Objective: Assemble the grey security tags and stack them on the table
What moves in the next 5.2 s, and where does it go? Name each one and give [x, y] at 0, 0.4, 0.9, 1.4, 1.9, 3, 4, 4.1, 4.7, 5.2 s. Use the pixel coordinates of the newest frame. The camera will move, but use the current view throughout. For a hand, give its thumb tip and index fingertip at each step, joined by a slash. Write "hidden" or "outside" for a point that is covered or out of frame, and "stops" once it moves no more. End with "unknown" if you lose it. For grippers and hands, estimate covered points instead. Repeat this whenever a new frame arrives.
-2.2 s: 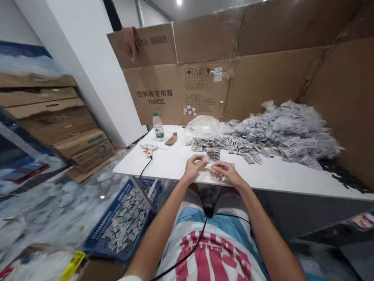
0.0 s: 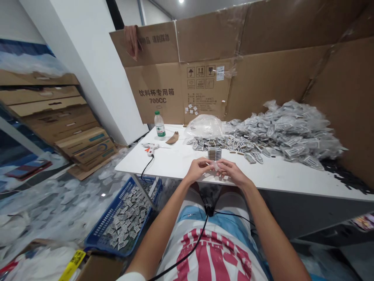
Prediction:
left hand: [215, 167]/[213, 165] [215, 169]/[214, 164] [215, 168]/[214, 165] [216, 168]/[215, 164] [217, 168]/[217, 165] [214, 169]/[216, 167] [217, 170]/[217, 170] [218, 170]/[217, 170] [215, 167]/[213, 168] [211, 162]/[207, 161]

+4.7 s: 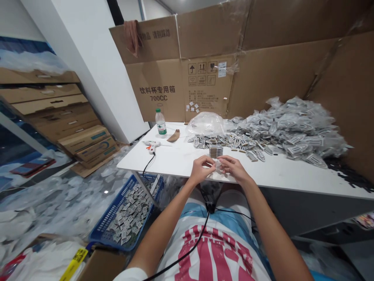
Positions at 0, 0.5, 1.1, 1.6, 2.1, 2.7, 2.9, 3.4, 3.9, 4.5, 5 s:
left hand: [216, 165]/[214, 165] [212, 159]/[208, 158] [212, 160]/[210, 157] [214, 162]/[214, 159] [215, 164]/[215, 162] [218, 165]/[220, 162] stops

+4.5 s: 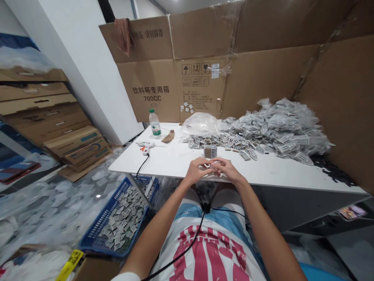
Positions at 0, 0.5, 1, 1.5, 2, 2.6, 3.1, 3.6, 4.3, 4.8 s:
small translucent white plastic piece: [211, 163] [211, 163] [211, 164] [218, 159] [219, 159] [210, 163] stops
left hand: [216, 170]/[215, 165] [215, 171]/[215, 164] [215, 169]/[214, 166] [206, 165]/[209, 161] [217, 180]/[218, 178] [209, 163]/[207, 161] [213, 167]/[212, 163] [214, 168]/[214, 165] [213, 169]/[215, 166] [214, 168]/[213, 162]
right hand: [211, 165]/[208, 163] [210, 166]/[208, 165] [211, 165]/[208, 164] [222, 156]/[221, 157] [224, 155]/[222, 157] [212, 162]/[212, 163] [211, 164]/[210, 163] [211, 164]/[209, 163] [212, 165]/[209, 164] [214, 164]/[212, 162]

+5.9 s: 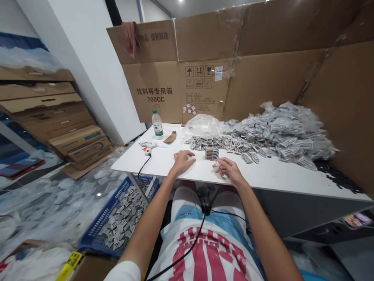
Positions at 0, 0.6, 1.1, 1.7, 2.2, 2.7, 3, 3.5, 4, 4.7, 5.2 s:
left hand: [195, 159]/[195, 157] [195, 156]/[194, 155] [207, 160]/[205, 159] [205, 160]/[204, 160] [212, 161]/[209, 161] [213, 164]/[210, 162] [211, 162]/[210, 160] [215, 166]/[215, 163] [216, 169]/[216, 164] stops

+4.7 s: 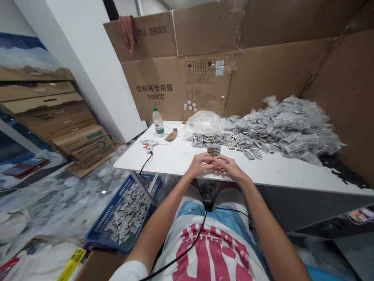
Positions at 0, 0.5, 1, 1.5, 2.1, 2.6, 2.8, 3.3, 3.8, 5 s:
left hand: [217, 165]/[217, 162] [217, 167]/[217, 164] [218, 166]/[216, 163] [217, 165]/[216, 163] [217, 164]/[215, 158] [190, 150]/[186, 149] [195, 161]/[191, 154] [202, 159]/[201, 155] [200, 153]/[198, 153] [210, 152]/[206, 152]

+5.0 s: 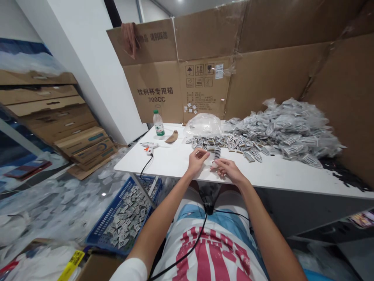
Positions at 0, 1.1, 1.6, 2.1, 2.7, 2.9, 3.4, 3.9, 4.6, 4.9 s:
left hand: [210, 154]/[206, 154] [214, 160]/[211, 159] [215, 161]/[214, 159] [216, 160]/[218, 161] [218, 165]/[217, 162] stops

